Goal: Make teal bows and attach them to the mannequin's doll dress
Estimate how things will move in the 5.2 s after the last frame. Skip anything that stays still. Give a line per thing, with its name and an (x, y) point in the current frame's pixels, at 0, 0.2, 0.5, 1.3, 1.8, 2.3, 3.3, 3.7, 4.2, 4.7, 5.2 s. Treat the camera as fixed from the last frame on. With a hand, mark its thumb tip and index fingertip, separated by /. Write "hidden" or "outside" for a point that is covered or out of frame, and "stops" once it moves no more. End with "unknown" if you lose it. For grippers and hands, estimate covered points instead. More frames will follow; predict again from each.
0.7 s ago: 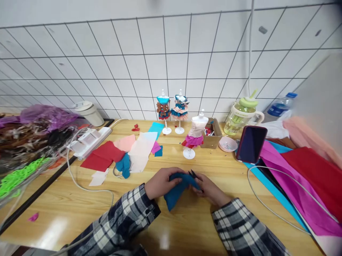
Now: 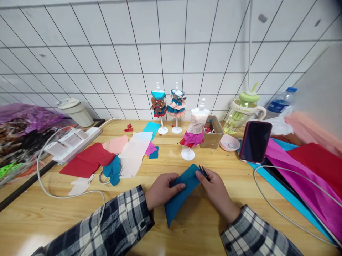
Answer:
teal fabric strip: (182, 193) (179, 195) (175, 196) (176, 199) (170, 197) (169, 196) (174, 201) (172, 188) (174, 187) stops
black thread snips: (205, 174) (205, 173) (202, 169) (185, 156) (204, 137) (196, 152) (199, 178) (202, 180) (195, 191) stops
mini mannequin with pink-skirted dress: (195, 130) (195, 130) (195, 130) (188, 127) (190, 124) (188, 126) (192, 125) stops
left hand: (186, 186)/(181, 190) (186, 185)/(179, 190) (182, 188)/(178, 189) (180, 186)/(181, 186) (178, 183)/(177, 184) (178, 183)/(178, 184) (184, 192)/(183, 191) (178, 180)/(179, 178) (178, 181)/(180, 173) (179, 181)/(181, 171) (180, 183)/(181, 168)
right hand: (197, 172)/(194, 177) (196, 171)/(192, 176) (198, 171)/(192, 163) (190, 159)/(181, 152) (202, 139)/(208, 115) (194, 153)/(189, 147) (187, 181)/(188, 179) (202, 169)/(193, 177) (192, 179)/(191, 191) stops

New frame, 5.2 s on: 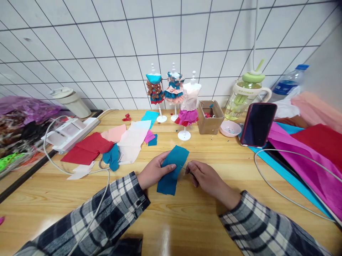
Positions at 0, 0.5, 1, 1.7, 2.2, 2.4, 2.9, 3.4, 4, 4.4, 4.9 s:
teal fabric strip: (173, 170) (173, 170) (173, 170) (173, 172) (172, 174) (172, 174) (173, 176) (173, 175) (173, 180) (173, 181) (173, 177)
black thread snips: (192, 175) (192, 174) (191, 173) (190, 173) (189, 172) (189, 173) (189, 173) (187, 171) stops
left hand: (178, 166)/(179, 152) (179, 168)/(179, 152) (179, 168)/(179, 153) (180, 169)/(180, 154) (180, 167)/(181, 156) (180, 167)/(182, 157) (181, 169)/(183, 157) (180, 168)/(182, 155) (182, 172)/(186, 160) (179, 165)/(184, 159) (178, 164)/(177, 169)

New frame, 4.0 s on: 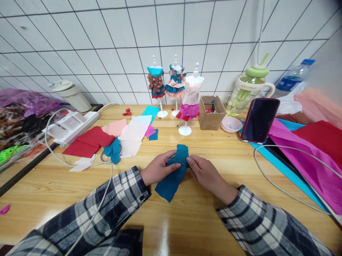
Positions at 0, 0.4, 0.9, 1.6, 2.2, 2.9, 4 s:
left hand: (183, 165)/(186, 154) (180, 159)/(184, 153) (179, 157)/(178, 163) (182, 163)/(180, 158) (180, 159)/(179, 160) (180, 160)/(181, 166) (181, 160)/(183, 156)

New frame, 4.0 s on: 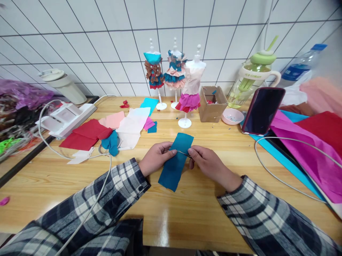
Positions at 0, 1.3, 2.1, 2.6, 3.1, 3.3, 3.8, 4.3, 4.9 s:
teal fabric strip: (176, 161) (174, 167) (176, 167) (179, 170) (179, 172) (179, 171) (178, 171) (176, 167) (178, 164)
left hand: (180, 152)/(182, 148) (182, 157)/(185, 152) (179, 150)/(177, 158) (179, 151)/(176, 159) (180, 152)/(173, 161) (180, 152)/(174, 161) (181, 152)/(179, 161) (183, 158)/(185, 150) (182, 157)/(184, 149)
right hand: (188, 149)/(189, 161) (184, 153)/(187, 160) (184, 152)/(188, 162) (184, 154)/(189, 162) (184, 155)/(191, 162) (184, 154)/(190, 164) (184, 154)/(190, 162) (186, 151)/(192, 163) (186, 151)/(189, 160)

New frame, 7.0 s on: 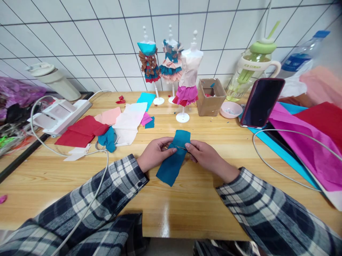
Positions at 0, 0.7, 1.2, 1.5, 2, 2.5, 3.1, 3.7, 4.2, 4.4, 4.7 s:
teal fabric strip: (174, 158) (175, 160) (175, 159) (175, 159) (175, 160) (176, 160) (176, 163) (176, 165) stops
black thread snips: (183, 149) (183, 149) (181, 149) (181, 149) (181, 149) (181, 150) (180, 151) (178, 153) stops
left hand: (179, 151)/(180, 141) (180, 153)/(182, 143) (180, 153)/(182, 143) (179, 150)/(183, 142) (177, 147)/(179, 153) (179, 151)/(182, 148) (182, 156)/(183, 149) (183, 158)/(183, 149) (182, 159)/(183, 150) stops
right hand: (185, 144)/(189, 154) (185, 144)/(189, 154) (183, 145)/(189, 155) (183, 145)/(189, 154) (183, 146)/(190, 158) (183, 146)/(188, 155) (183, 148)/(187, 155) stops

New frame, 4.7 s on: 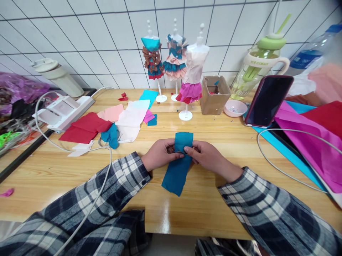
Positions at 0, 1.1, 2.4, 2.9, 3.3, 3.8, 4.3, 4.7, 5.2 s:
teal fabric strip: (178, 164) (175, 170) (176, 137) (174, 137) (177, 136) (158, 124) (158, 125) (156, 118) (157, 116)
black thread snips: (181, 153) (190, 146) (199, 141) (199, 142) (200, 140) (201, 141) (200, 142) (201, 142) (198, 145)
long pale pink fabric sheet: (132, 121) (132, 121) (132, 121) (132, 111) (155, 118) (149, 111) (153, 113) (147, 110) (146, 112)
crumpled teal fabric scrap: (111, 136) (111, 136) (111, 136) (111, 136) (111, 136) (111, 136) (111, 136) (111, 136) (120, 128)
thin metal ring: (105, 142) (105, 142) (105, 142) (105, 142) (105, 142) (105, 142) (105, 142) (105, 142) (115, 133)
left hand: (186, 157)/(186, 150) (183, 152)/(183, 139) (171, 136)/(174, 130) (137, 124)/(134, 127) (178, 153)/(181, 139) (152, 130)/(156, 121) (145, 121)/(144, 120) (155, 129)/(154, 122) (112, 140)/(113, 139)
right hand: (184, 148)/(188, 155) (192, 142)/(196, 151) (197, 143)/(195, 142) (196, 144)/(195, 145) (196, 142)/(196, 143) (196, 142)/(197, 144) (196, 143)/(196, 144) (196, 144)/(196, 145) (199, 147)/(197, 146)

